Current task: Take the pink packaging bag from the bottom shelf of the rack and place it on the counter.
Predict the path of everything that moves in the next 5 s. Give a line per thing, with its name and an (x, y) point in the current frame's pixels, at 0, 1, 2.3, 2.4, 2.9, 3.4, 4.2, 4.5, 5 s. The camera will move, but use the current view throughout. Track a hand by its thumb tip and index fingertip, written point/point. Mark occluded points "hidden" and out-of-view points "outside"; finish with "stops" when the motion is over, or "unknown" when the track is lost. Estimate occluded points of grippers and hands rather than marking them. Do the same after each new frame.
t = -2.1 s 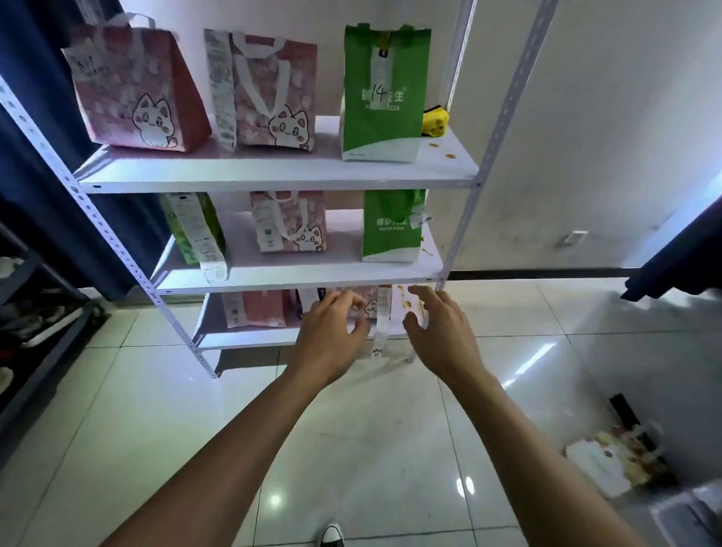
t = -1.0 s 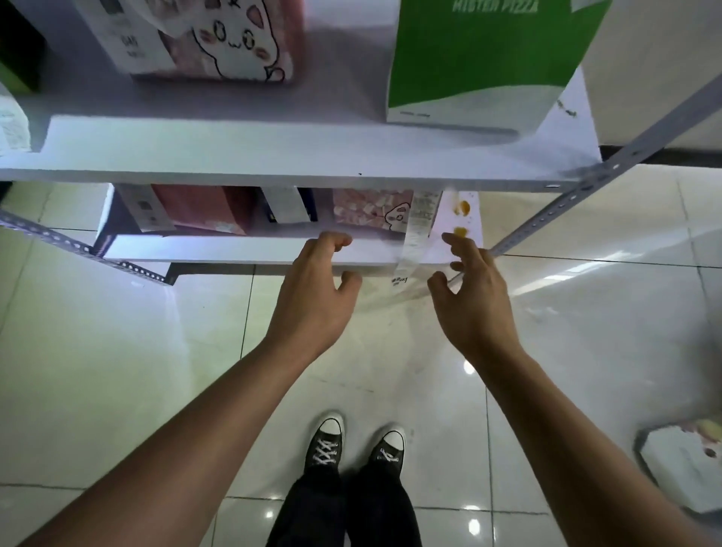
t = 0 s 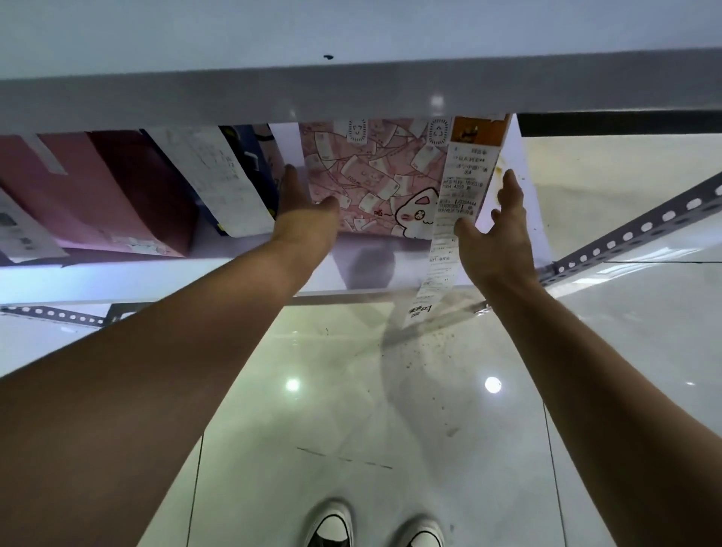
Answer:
pink cat-print bag with receipt: (389, 175) (432, 310) hidden hidden hidden hidden hidden hidden hidden
left hand: (329, 203)/(301, 169) (324, 323)/(319, 261) unknown
right hand: (461, 217)/(507, 169) (506, 368)/(556, 315) unknown

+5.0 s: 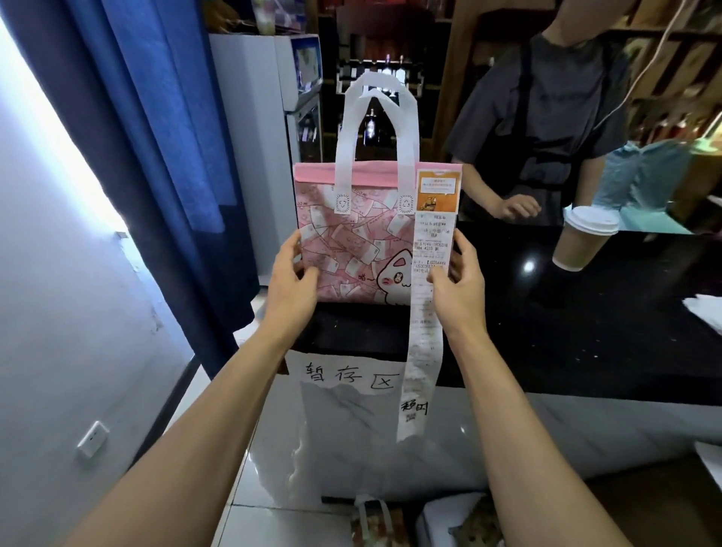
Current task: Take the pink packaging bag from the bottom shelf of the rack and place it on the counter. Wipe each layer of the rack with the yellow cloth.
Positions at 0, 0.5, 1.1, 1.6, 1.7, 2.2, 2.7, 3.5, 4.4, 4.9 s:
left hand: (311, 269)/(305, 229) (315, 267)/(312, 240) (325, 346)/(336, 331) outside outside unknown
right hand: (430, 266)/(452, 229) (442, 270)/(465, 240) (384, 334)/(373, 318) (289, 512)/(264, 495) outside unknown

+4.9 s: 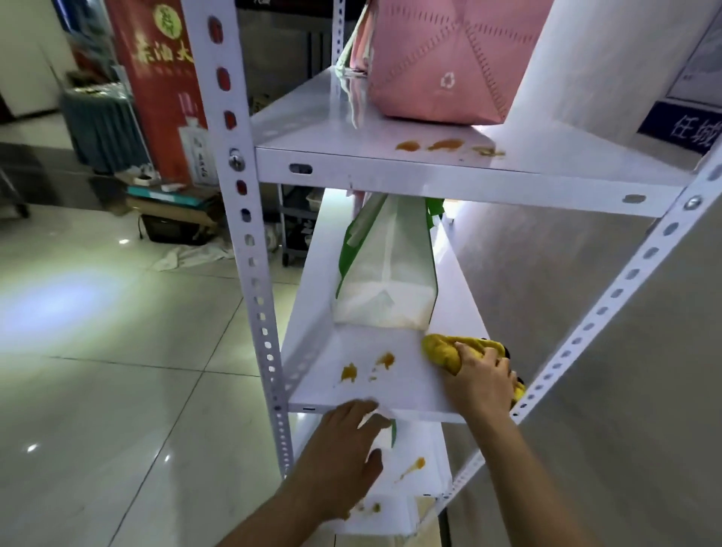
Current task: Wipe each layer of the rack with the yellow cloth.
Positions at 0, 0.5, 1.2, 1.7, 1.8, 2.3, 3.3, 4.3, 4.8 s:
yellow cloth with black trim: (465, 355) (467, 354) (346, 121) (560, 140) (545, 129) (393, 157) (496, 180) (395, 154) (536, 176)
left hand: (383, 443)/(395, 410) (388, 295)/(407, 254) (313, 215)/(324, 202) (317, 197)/(321, 205) (317, 198)/(322, 205) (309, 200)/(320, 201) (328, 201)/(326, 214) (315, 207)/(319, 211) (308, 194)/(322, 186)
right hand: (454, 363)/(462, 343) (473, 357)/(458, 347) (311, 63)/(340, 137) (513, 105)/(543, 150) (474, 105)/(504, 140) (362, 116)/(381, 138) (478, 126)/(490, 163) (363, 101)/(371, 128) (506, 112)/(528, 157)

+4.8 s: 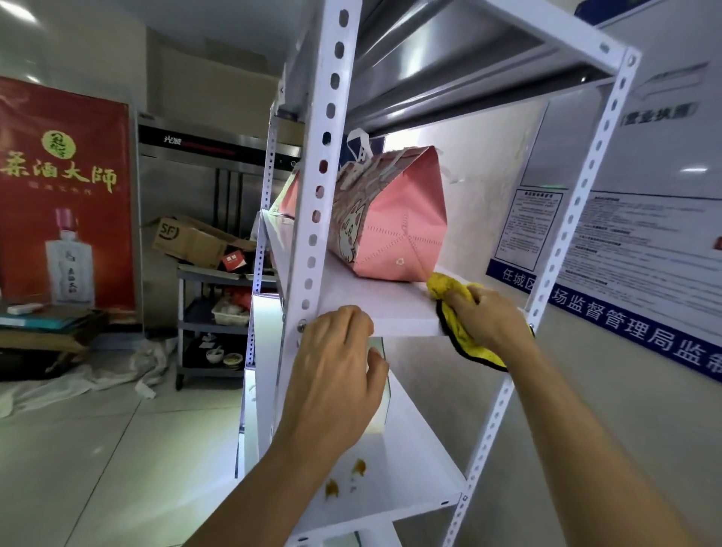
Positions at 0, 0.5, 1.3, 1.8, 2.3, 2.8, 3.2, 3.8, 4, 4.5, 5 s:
yellow cloth with black trim: (463, 319) (462, 339) (384, 473) (336, 483) (346, 500) (375, 483) (410, 468) (426, 478) (417, 480) (328, 491) (400, 488)
left hand: (371, 349)/(369, 342) (362, 400)/(366, 374) outside/(332, 536) outside outside/(318, 544) outside/(316, 543) outside/(313, 541) outside/(316, 544) outside/(317, 543) outside outside
right hand: (443, 288)/(452, 306) (469, 326)/(464, 336) (368, 466)/(367, 454) (313, 497)/(299, 474) (320, 514)/(309, 486) (351, 479)/(348, 455) (390, 458)/(390, 441) (405, 478)/(405, 452) (394, 479)/(389, 454) (306, 506)/(292, 485) (380, 492)/(373, 467)

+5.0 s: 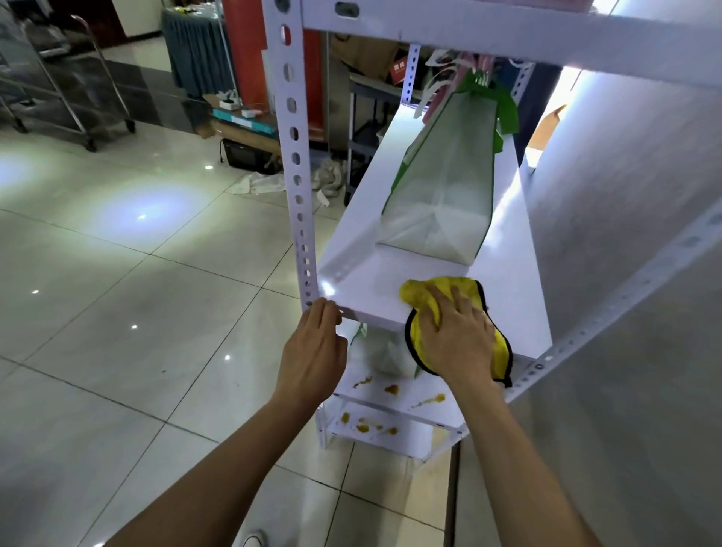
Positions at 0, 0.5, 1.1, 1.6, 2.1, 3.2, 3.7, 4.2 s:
yellow cloth with black trim: (455, 318) (481, 329) (451, 388) (420, 411) (416, 409) (409, 410) (428, 409) (433, 408)
left hand: (331, 339)/(338, 324) (332, 344)/(339, 329) (325, 405)/(336, 378) (334, 457)/(346, 425) (339, 429)/(338, 391) stops
right hand: (427, 310)/(434, 288) (454, 324)/(463, 307) (444, 398)/(453, 373) (420, 407)/(427, 395) (402, 418)/(410, 401) (398, 413)/(409, 397) (419, 409)/(431, 391) (419, 407)/(434, 391)

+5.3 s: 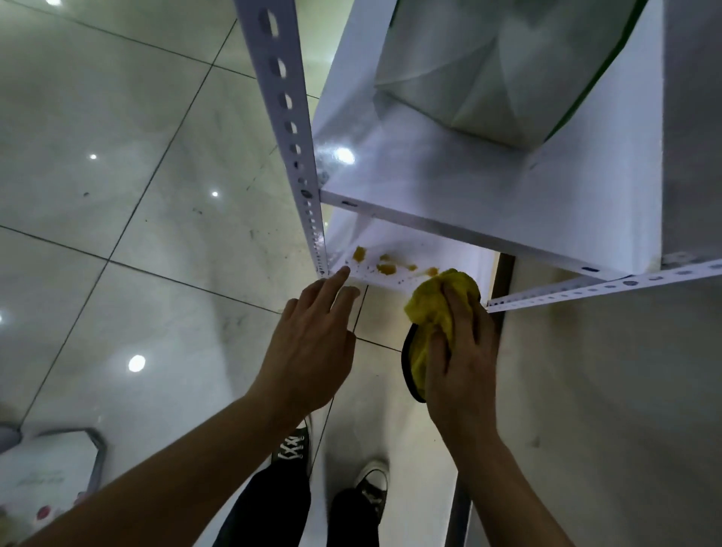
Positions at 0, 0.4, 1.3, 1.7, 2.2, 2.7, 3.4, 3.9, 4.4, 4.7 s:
yellow cloth with black trim: (440, 316) (442, 309) (368, 249) (368, 246) (422, 274) (423, 270) (374, 245) (436, 235) (383, 272) (443, 285)
left hand: (341, 332)/(354, 292) (341, 351)/(351, 318) (338, 297)/(344, 276) (335, 295)/(343, 280) (353, 300)/(360, 278) (352, 299)/(353, 272) (349, 295)/(353, 279) (349, 295)/(354, 281) (345, 292)/(350, 280) (355, 294)/(357, 277)
right hand: (439, 329)/(454, 290) (443, 307)/(459, 283) (352, 254)/(354, 237) (348, 247)/(350, 226) (405, 271)/(414, 251) (409, 268)/(418, 246) (353, 248)/(355, 227) (422, 227)/(430, 213) (372, 275)/(373, 253) (426, 280)/(441, 266)

